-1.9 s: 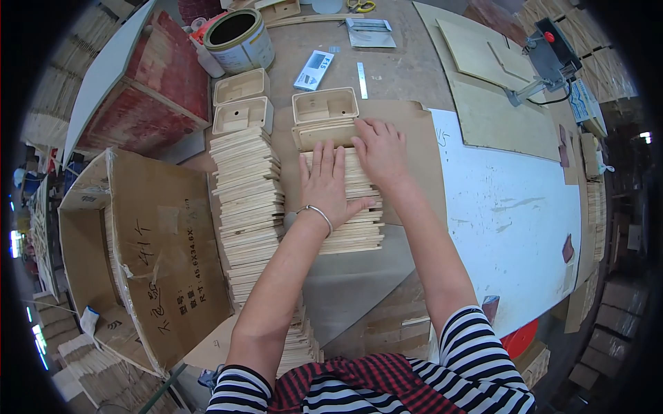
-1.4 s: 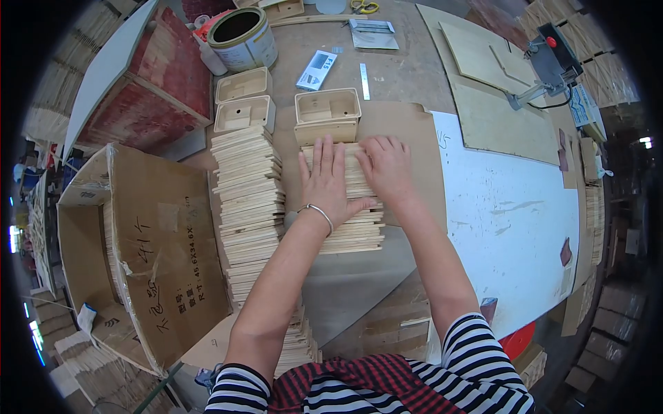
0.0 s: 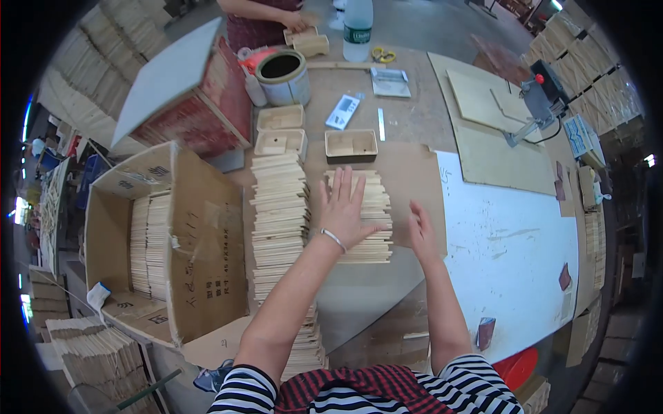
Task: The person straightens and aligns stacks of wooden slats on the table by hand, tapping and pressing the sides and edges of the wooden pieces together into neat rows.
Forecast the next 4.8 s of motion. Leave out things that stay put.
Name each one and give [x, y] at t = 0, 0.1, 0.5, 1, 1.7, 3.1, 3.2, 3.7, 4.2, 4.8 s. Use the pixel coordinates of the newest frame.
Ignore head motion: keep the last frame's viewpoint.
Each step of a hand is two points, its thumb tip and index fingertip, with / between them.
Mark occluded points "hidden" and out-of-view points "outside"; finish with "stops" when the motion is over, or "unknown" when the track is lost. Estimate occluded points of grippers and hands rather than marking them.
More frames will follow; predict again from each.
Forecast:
left hand: [381, 228]/[358, 176] [378, 246]/[358, 192] [343, 346]/[335, 312] [302, 387]/[297, 375] [290, 375]/[294, 369] [279, 360]/[288, 356] [279, 358]/[288, 354] [277, 352]/[287, 348] stops
right hand: [408, 218]/[412, 203] [415, 235]/[418, 221] [428, 272]/[433, 258] [403, 325]/[402, 318] [400, 323]/[400, 318] [386, 332]/[387, 328] [373, 342]/[374, 337] [331, 371]/[332, 367] [328, 371]/[328, 366] [323, 370]/[321, 363]

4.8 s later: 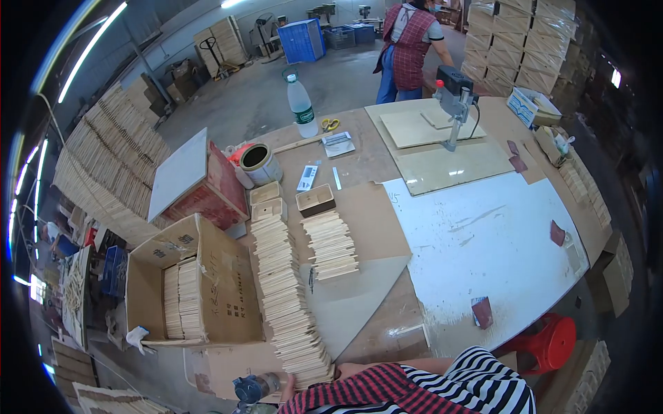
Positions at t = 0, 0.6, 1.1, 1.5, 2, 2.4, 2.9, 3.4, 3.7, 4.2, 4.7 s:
left hand: [292, 373]/[302, 372] [289, 372]/[299, 371] [288, 374]/[298, 372] [289, 374]/[299, 373] [283, 376]/[298, 372] [285, 378]/[298, 375] [289, 380]/[300, 376] [296, 376]/[297, 373] [299, 375]/[294, 373] [308, 377]/[290, 373] [304, 376]/[292, 372]
right hand: [336, 381]/[335, 378] [334, 380]/[331, 377] [332, 381]/[329, 376] [332, 382]/[328, 376] [333, 385]/[327, 378] [335, 384]/[327, 375] [333, 383]/[333, 378] [322, 386]/[324, 377] stops

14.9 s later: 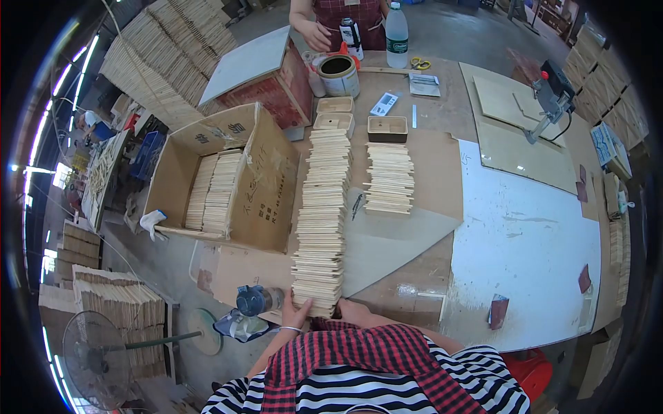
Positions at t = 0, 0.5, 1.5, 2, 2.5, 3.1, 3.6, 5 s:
left hand: [311, 300]/[294, 287] [314, 318]/[285, 293] [308, 320]/[298, 287] [306, 316]/[308, 285] [308, 314]/[304, 283] [316, 298]/[316, 276] [320, 296]/[317, 275] [323, 312]/[321, 273]
right hand: [326, 320]/[338, 306] [334, 318]/[340, 310] [332, 319]/[341, 314] [335, 316]/[343, 313] [336, 315]/[343, 313] [345, 313]/[350, 311] [357, 313]/[361, 312] [348, 316]/[354, 312]

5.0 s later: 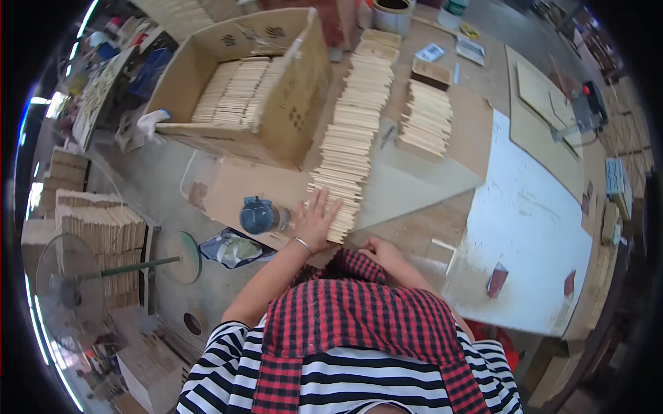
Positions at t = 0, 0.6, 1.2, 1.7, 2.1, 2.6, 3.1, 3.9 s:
right hand: [358, 252]/[363, 249] [360, 255]/[364, 251] [362, 253]/[366, 251] [361, 249]/[366, 248] [363, 248]/[366, 247] [362, 248]/[365, 247] [386, 221]/[386, 219] [347, 252]/[347, 249]

